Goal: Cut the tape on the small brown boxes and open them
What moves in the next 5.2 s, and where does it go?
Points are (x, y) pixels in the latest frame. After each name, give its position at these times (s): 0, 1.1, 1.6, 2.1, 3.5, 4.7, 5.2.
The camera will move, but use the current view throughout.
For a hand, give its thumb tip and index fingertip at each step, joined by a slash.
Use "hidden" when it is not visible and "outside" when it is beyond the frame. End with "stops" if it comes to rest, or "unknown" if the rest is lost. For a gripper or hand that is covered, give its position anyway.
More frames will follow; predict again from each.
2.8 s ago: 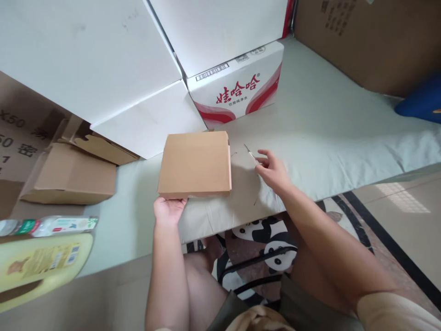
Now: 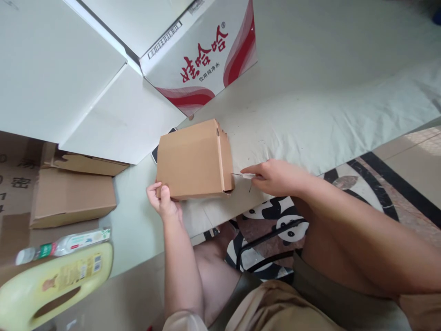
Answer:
white utility knife: (251, 176) (238, 173) (243, 175) (244, 180) (219, 151) stops
left hand: (165, 186)/(158, 187) (162, 186)/(158, 190) (162, 186)/(157, 189) (162, 185)/(157, 190) (162, 184)/(163, 186) (165, 184)/(166, 187) (170, 185)/(168, 188)
right hand: (255, 180)/(241, 176) (237, 175)/(240, 182) (243, 175)/(248, 183) (247, 181)/(250, 184) (229, 182)/(221, 160) (230, 172)/(225, 157) (233, 168)/(225, 147)

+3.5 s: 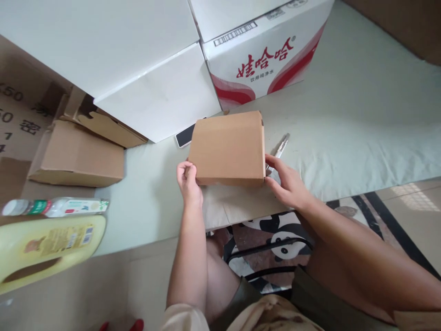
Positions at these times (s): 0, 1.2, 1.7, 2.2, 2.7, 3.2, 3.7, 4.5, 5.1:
small brown cardboard box: (227, 148) (231, 150) (236, 156) (235, 155) (237, 156) (238, 155) (237, 155) (233, 150) (225, 143)
right hand: (263, 179)/(259, 156) (270, 169)/(266, 154) (272, 166)/(267, 145) (271, 167)/(267, 146) (273, 168)/(269, 146) (274, 169)/(270, 147) (273, 168)/(269, 146) (276, 171)/(274, 142) (269, 179)/(261, 149)

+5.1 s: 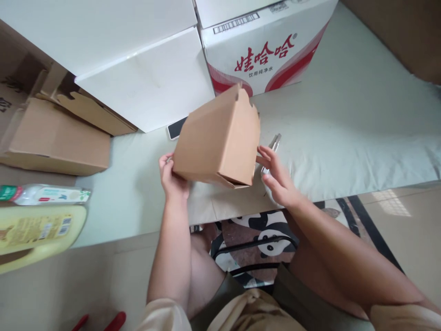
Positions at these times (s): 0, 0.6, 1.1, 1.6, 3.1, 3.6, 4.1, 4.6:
small brown cardboard box: (218, 138) (202, 143) (226, 152) (225, 153) (227, 150) (227, 149) (225, 173) (224, 162)
white utility knife: (273, 148) (273, 148) (273, 148) (273, 148) (280, 163) (288, 158) (289, 160) (285, 162)
left hand: (177, 158)/(175, 157) (175, 167)/(197, 167) (192, 161)/(205, 165) (193, 167)/(196, 160) (186, 158)/(196, 147) (163, 167)/(180, 147) (161, 167)/(183, 155) (168, 166)/(175, 152)
right hand: (259, 177)/(254, 147) (244, 198)/(233, 166) (251, 194)/(238, 172) (264, 171)/(253, 164) (262, 167)/(271, 151) (272, 159)/(280, 148) (281, 149)/(288, 147) (279, 152)/(283, 147)

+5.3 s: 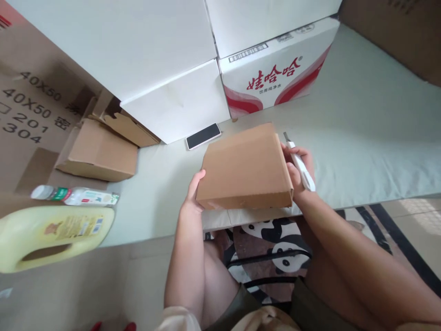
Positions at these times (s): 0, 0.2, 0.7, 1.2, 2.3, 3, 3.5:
small brown cardboard box: (245, 170) (230, 156) (230, 152) stops
white utility knife: (300, 165) (302, 171) (280, 179) (272, 179) stops
left hand: (203, 170)/(213, 170) (195, 166)/(206, 164) stops
right hand: (285, 165)/(287, 154) (284, 171)/(288, 161) (264, 178)/(267, 172) (259, 180)/(266, 175) (258, 183)/(264, 175) stops

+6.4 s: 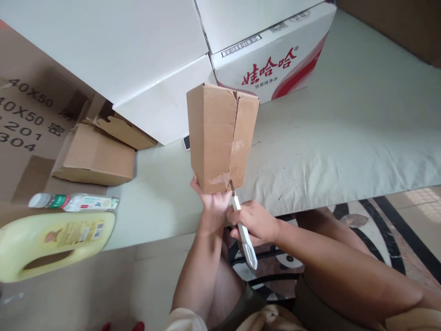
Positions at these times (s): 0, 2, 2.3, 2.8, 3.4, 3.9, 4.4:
small brown cardboard box: (222, 136) hidden (220, 136) (223, 135) (218, 133) (217, 133) (196, 145)
white utility knife: (243, 230) (264, 215) (268, 216) (271, 202) (265, 201) (262, 209) (276, 177)
right hand: (232, 236)/(230, 227) (245, 210)/(244, 206) (247, 215)/(247, 205) (253, 198)/(255, 190) (247, 196)/(242, 177) (242, 200)/(240, 187) (281, 170)/(271, 162)

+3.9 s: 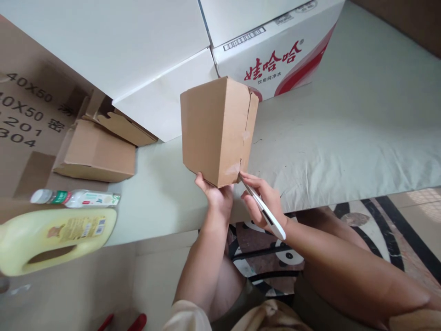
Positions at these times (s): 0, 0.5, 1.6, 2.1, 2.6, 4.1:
small brown cardboard box: (218, 130) (196, 143) (221, 151) (230, 157) (226, 161) (225, 146)
white utility knife: (263, 208) (278, 175) hidden hidden (257, 179) (263, 181)
left hand: (199, 168)/(213, 157) (175, 171)/(194, 161) (188, 201)/(185, 163) (211, 198)/(187, 161) (214, 202)/(201, 172) (223, 176)/(205, 162)
right hand: (243, 198)/(241, 186) (282, 168)/(273, 160) (256, 179)/(255, 163) unknown

